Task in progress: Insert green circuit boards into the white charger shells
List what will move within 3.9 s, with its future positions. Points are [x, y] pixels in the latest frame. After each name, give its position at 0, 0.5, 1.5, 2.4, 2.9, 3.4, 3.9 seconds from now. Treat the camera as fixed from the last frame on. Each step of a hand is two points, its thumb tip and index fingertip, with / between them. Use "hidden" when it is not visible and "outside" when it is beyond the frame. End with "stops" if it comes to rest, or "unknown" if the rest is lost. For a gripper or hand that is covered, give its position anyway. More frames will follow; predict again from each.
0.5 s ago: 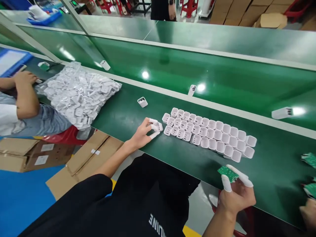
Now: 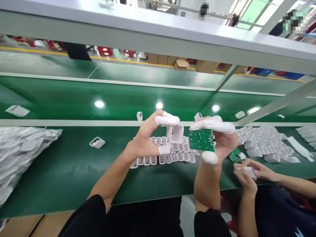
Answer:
green circuit board: [201, 140] [179, 134] [173, 127] [166, 111] hidden hidden hidden
white charger shell: [175, 134] [163, 124] [163, 123] [164, 120] [172, 122] [174, 120] [171, 116]
left hand: [174, 142]/[180, 122] [167, 133]/[170, 114] [165, 130]/[171, 114] [168, 128]/[165, 105] [168, 139]/[169, 116] [173, 133]/[169, 117] [173, 128]/[167, 112]
right hand: [200, 157]/[203, 125] [192, 149]/[196, 130] [165, 144]/[179, 118] [170, 125]/[166, 107] [170, 132]/[173, 115] [178, 119]/[176, 116] [174, 118]/[176, 110]

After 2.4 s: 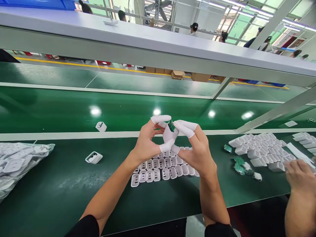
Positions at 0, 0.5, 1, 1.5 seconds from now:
white charger shell: [169, 135] [179, 138] [181, 135] [177, 131]
left hand: [174, 143]/[171, 119] [176, 156]/[176, 132] [181, 150]/[174, 131] [181, 144]/[171, 125]
right hand: [175, 139]/[174, 123] [179, 150]/[180, 130] [187, 136]/[182, 130] [180, 133]/[181, 124]

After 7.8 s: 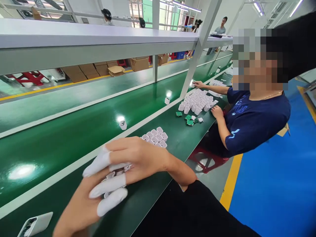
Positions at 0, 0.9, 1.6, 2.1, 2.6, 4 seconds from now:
white charger shell with board inside: [37, 225] [37, 225] [37, 225] [37, 225] [51, 218] outside
left hand: [124, 184]/[125, 177] [181, 177]/[170, 186] [194, 213]/[199, 210] [143, 224]/[139, 220] [63, 215]/[50, 203] [68, 217]/[55, 210]
right hand: [101, 180]/[101, 173] [171, 145]/[173, 150] [167, 152]/[165, 148] unknown

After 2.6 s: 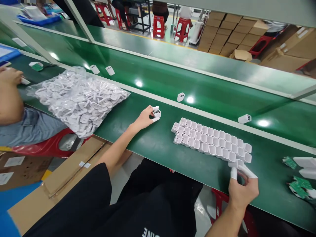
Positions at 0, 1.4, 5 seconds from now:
white charger shell with board inside: [157, 114] [146, 109] hidden
white charger shell: hidden [241, 165] [251, 160]
left hand: [158, 118]/[159, 108] [164, 122]/[162, 113] unknown

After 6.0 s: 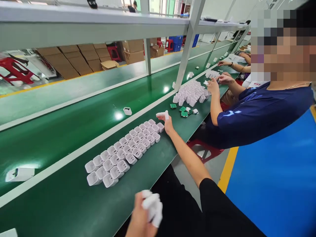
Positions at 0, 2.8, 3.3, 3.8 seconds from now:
white charger shell: hidden hidden [126, 189] [98, 190]
right hand: [166, 111]/[158, 115] [180, 115]/[183, 113] [182, 115]/[184, 112] [183, 115]/[183, 112]

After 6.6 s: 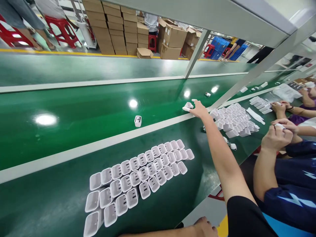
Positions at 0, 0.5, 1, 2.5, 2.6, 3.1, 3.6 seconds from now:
white charger shell: [188, 107] [181, 107] [175, 110] [92, 121] [97, 123] [94, 128] [125, 149]
green circuit board: hidden hidden hidden [125, 126] [121, 127] [126, 131] [146, 124]
right hand: [187, 108]/[193, 102] [178, 108]/[180, 105] [171, 106]/[172, 106] [129, 132]/[117, 111] [129, 133]/[114, 121] [128, 142]/[123, 116] [125, 123]/[151, 125]

